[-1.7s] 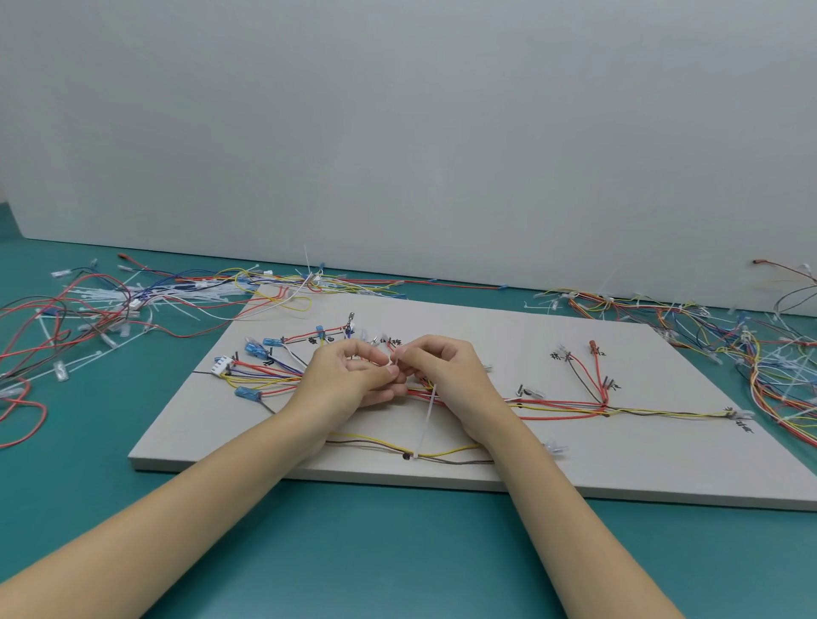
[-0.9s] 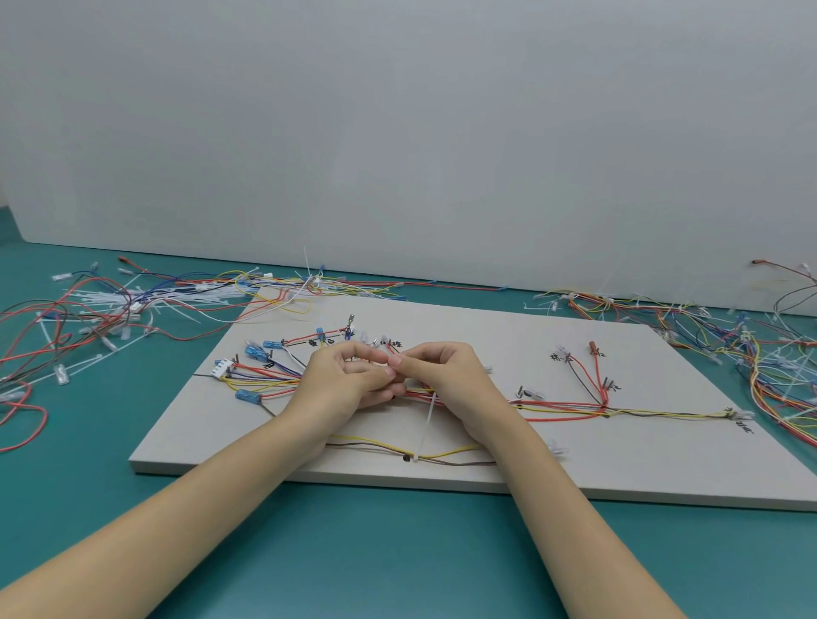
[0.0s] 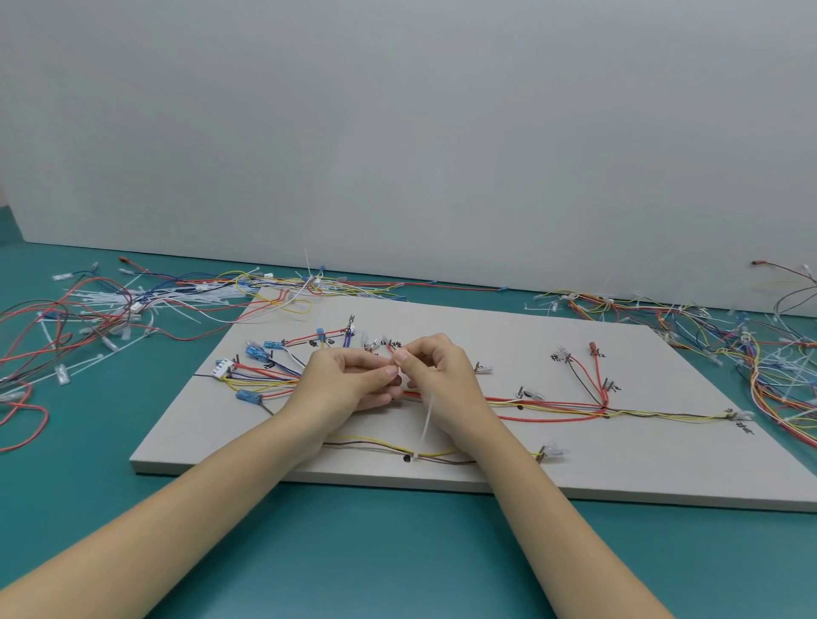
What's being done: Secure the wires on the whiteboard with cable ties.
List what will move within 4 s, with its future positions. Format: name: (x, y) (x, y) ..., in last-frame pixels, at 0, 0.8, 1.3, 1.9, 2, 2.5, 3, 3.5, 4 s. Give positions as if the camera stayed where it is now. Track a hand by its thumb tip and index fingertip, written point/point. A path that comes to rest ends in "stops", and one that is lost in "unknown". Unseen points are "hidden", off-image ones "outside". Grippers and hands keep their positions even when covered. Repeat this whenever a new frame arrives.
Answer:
white cable tie: (394, 361) (394, 368) (392, 372) (396, 380) (392, 386) stops
left hand: (396, 369)/(397, 369) (394, 380)/(397, 382) (391, 377)/(392, 382) (398, 376)/(392, 382) (377, 343)/(372, 359) (212, 318)/(191, 317) (212, 316)/(185, 310) (190, 325)/(179, 320) (178, 324)/(173, 315)
right hand: (397, 351)/(392, 361) (391, 346)/(392, 350) (394, 352)/(396, 361) (405, 332)/(401, 352) (427, 318)/(412, 340) (429, 345)/(416, 349) (426, 348)/(413, 353) stops

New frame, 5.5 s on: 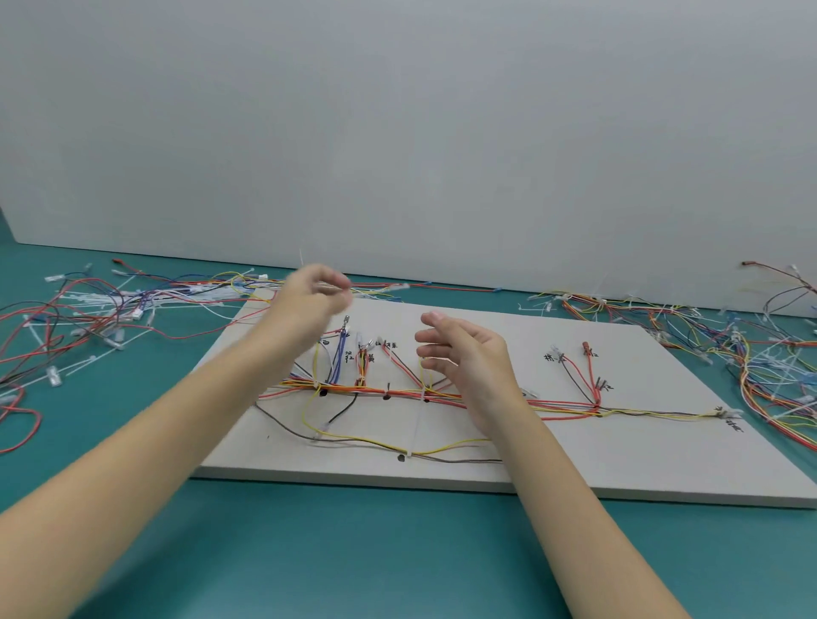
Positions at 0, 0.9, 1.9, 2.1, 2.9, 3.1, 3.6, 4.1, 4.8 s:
white cable tie: (364, 288) (440, 330) (450, 316) (451, 327) (438, 340) (443, 336) (434, 348) (446, 343) (427, 352)
left hand: (351, 290)/(351, 287) (424, 347)/(428, 348) (403, 344)/(417, 347) (404, 366)/(422, 369) (412, 367)/(421, 366) (413, 366)/(422, 367) (415, 377)/(427, 384) (429, 381)/(422, 384) (428, 371)/(423, 380)
right hand: (431, 316)/(420, 325) (439, 311)/(433, 314) (442, 328)/(436, 332) (444, 344)/(440, 342) (436, 360)/(431, 353) (437, 352)/(436, 346) (432, 362)/(428, 357) (442, 353)/(439, 347) (431, 360)/(424, 358)

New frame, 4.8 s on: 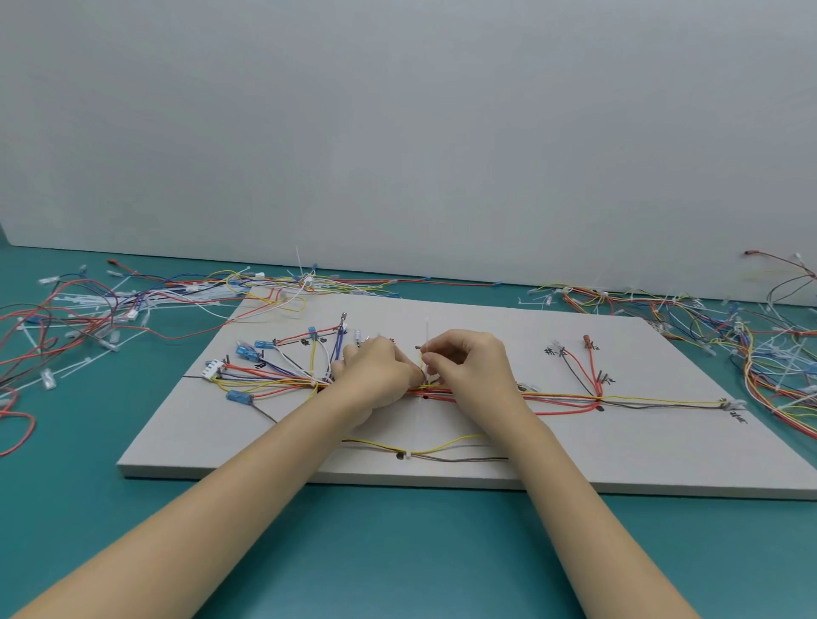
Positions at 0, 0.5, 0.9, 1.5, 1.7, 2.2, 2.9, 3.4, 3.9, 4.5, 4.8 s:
white cable tie: (425, 348) (419, 347) (421, 349) (412, 361) (415, 365) (423, 355) (426, 372) (426, 375) stops
left hand: (426, 368)/(421, 377) (417, 365)/(420, 367) (424, 368)/(422, 369) (424, 378)/(422, 377) (426, 378)/(417, 377) (415, 358)/(416, 352) (412, 365)/(418, 361) (419, 368)/(425, 366) (416, 371)/(425, 367) (417, 367)/(416, 373) (421, 370)/(421, 379)
right hand: (429, 356)/(423, 354) (427, 366)/(418, 360) (425, 363)/(417, 356) (426, 367)/(411, 367) (427, 371)/(416, 372) (438, 358)/(428, 361) (442, 383)/(436, 388) (443, 376)/(432, 387) (431, 392)/(427, 388) (430, 386)/(428, 388) (435, 391)/(429, 389)

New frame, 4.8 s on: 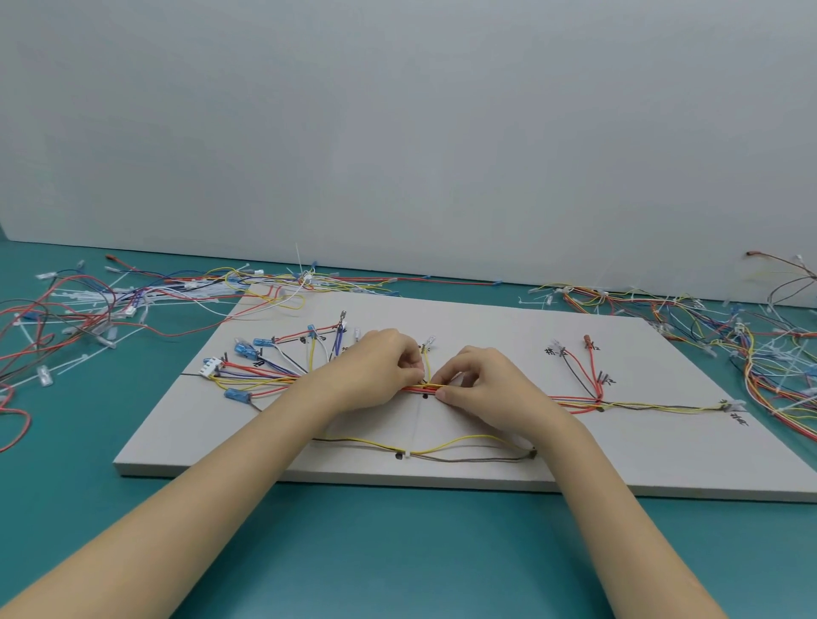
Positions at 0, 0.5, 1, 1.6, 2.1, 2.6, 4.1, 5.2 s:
white cable tie: (426, 380) (426, 380) (420, 369) (414, 360) (409, 354) (406, 344) (451, 334) (431, 346)
left hand: (420, 370)/(421, 378) (418, 372)/(424, 381) (412, 356)/(413, 360) (407, 346)/(408, 350) (399, 335)/(404, 341) (388, 325)/(402, 330) (419, 381)/(414, 375) (416, 384)/(423, 372)
right hand: (435, 390)/(428, 389) (451, 378)/(426, 385) (453, 378)/(431, 386) (454, 380)/(430, 386) (451, 379)/(430, 385) (452, 378)/(431, 386) (444, 343)/(442, 345) (428, 355)/(427, 354)

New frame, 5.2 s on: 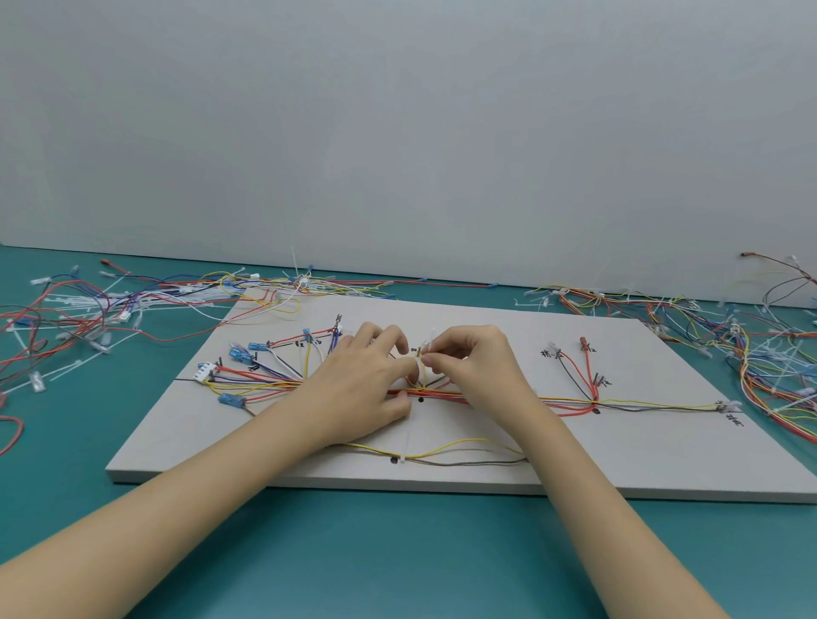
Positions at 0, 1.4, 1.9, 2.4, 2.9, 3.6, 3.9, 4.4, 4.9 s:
white cable tie: (426, 350) (407, 356) (411, 377) (415, 367) (423, 355) (421, 370) (419, 374) stops
left hand: (412, 387)/(419, 376) (425, 396)/(416, 375) (424, 398)/(418, 375) (418, 355)/(416, 383) (420, 348)/(412, 359) (417, 346)/(416, 373) (418, 354)/(415, 372) (420, 366)/(415, 373) (418, 365)/(415, 369)
right hand: (424, 358)/(423, 357) (418, 357)/(405, 363) (412, 370)/(409, 372) (411, 377)/(415, 377) (437, 351)/(439, 361) (429, 378)/(427, 381) (424, 377)/(422, 378) (423, 377)/(421, 393) (426, 370)/(442, 396)

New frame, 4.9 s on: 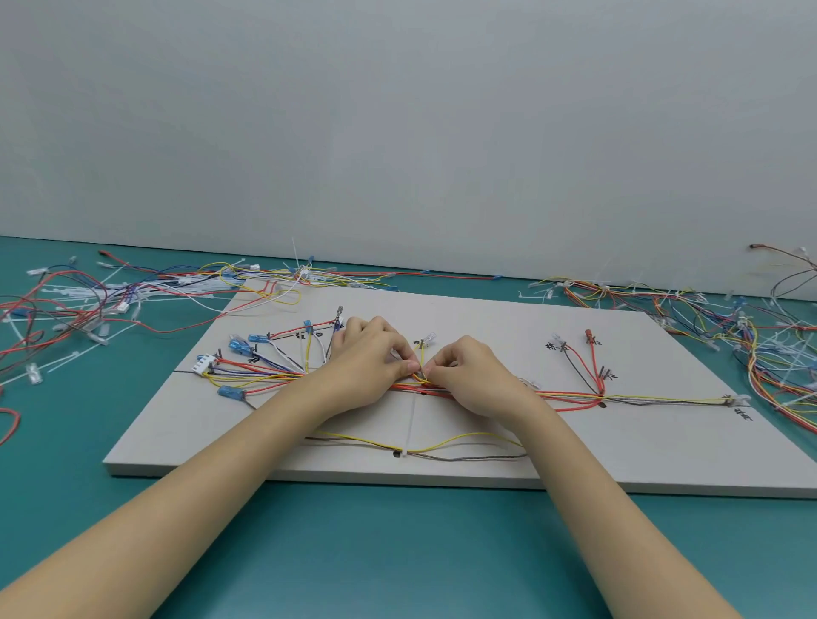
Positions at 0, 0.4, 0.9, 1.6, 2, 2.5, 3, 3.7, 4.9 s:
white cable tie: (423, 370) (425, 370) (421, 370) (417, 367) (418, 360) (418, 359) (419, 362) (417, 356) (414, 356)
left hand: (420, 357)/(418, 361) (422, 357)/(419, 362) (420, 359)/(420, 362) (409, 366)/(416, 368) (408, 350)/(420, 354) (411, 348)/(420, 354) (416, 352)/(422, 358) (408, 349)/(419, 353) (406, 347)/(417, 349)
right hand: (429, 363)/(446, 389) (437, 367)/(431, 375) (428, 367)/(441, 382) (422, 365)/(440, 379) (424, 361)/(434, 368) (422, 359)/(439, 366) (421, 369)/(427, 372) stops

